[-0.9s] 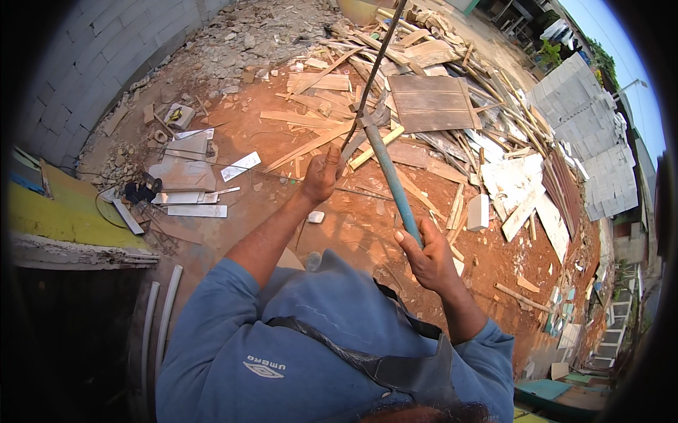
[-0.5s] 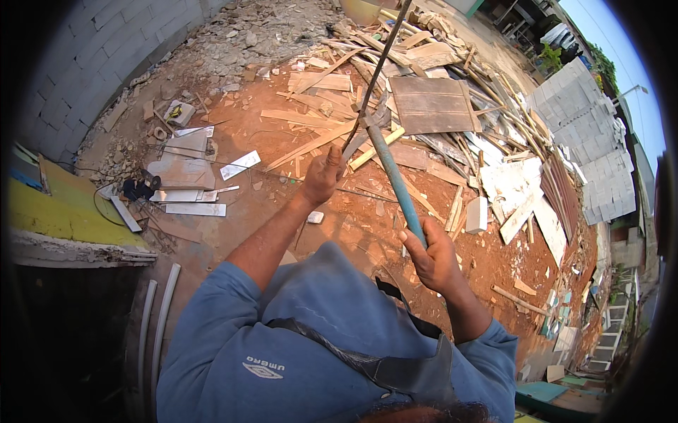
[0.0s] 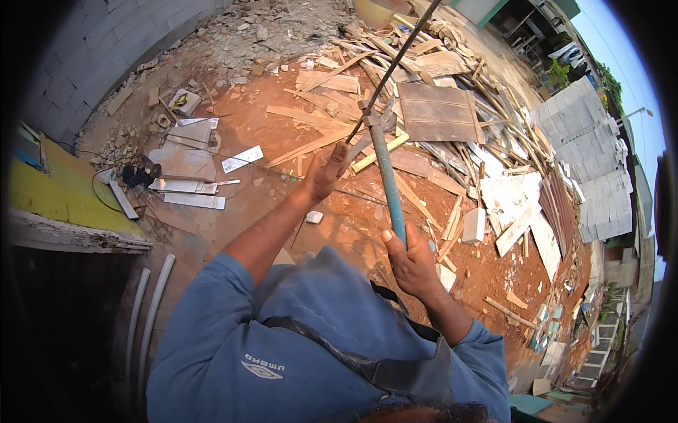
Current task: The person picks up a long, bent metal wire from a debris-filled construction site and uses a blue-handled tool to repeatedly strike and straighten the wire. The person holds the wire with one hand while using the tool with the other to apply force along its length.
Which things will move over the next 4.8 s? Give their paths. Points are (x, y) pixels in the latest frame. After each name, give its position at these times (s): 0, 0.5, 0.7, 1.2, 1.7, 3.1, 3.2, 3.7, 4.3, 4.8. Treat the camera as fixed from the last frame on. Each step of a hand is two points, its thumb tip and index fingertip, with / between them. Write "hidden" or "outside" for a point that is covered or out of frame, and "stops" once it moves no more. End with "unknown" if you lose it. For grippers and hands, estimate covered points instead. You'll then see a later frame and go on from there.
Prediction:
long metal wire rod: (370, 106) (354, 109) (355, 103) (323, 132) (327, 134) (293, 127) (297, 125) (288, 116) (289, 109) (271, 118)
blue-handled bending tool: (388, 180) (369, 181) (377, 174) (382, 200) (338, 223) (312, 212) (313, 211) (308, 203) (305, 198) (288, 198)
left hand: (341, 142)/(332, 171) (329, 139)/(323, 170) (333, 141)/(327, 169) (323, 133)/(331, 135) (329, 135)/(329, 134) (297, 118)/(298, 122) (299, 117)/(301, 120) (290, 109)/(292, 111) (290, 105)/(292, 109) (276, 96)/(280, 121)
right hand: (385, 235)/(393, 242) (359, 230)/(365, 237) (374, 228)/(379, 236) (383, 237)/(387, 244) (347, 253)/(352, 264) (319, 240)/(328, 245) (321, 240)/(330, 245) (314, 232)/(323, 238) (308, 228)/(316, 235) (293, 228)/(299, 234)

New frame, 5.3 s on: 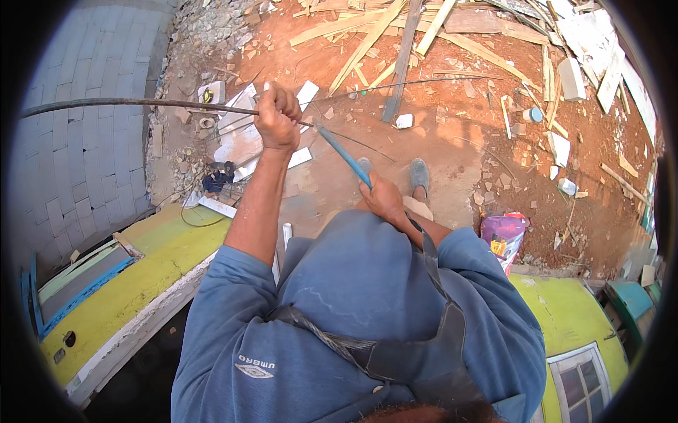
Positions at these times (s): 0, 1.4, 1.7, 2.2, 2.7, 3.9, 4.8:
long metal wire rod: (270, 114) (250, 138) (227, 150) (237, 160) (252, 147) (281, 127) (263, 130)
blue-handled bending tool: (344, 154) (431, 144) (417, 129) (408, 102) (377, 102) (318, 96) (236, 175)
left hand: (267, 84)/(277, 111) (258, 120)/(269, 114) (227, 130)/(242, 120) (239, 139)/(252, 134) (269, 139)/(273, 136) (290, 129)/(291, 130) (232, 170)/(234, 173)
right hand: (362, 184)/(370, 181) (441, 178)/(448, 183) (429, 160)/(434, 157) (422, 136)/(431, 141) (392, 130)/(403, 131) (334, 101)/(335, 99) (323, 84)/(324, 81)

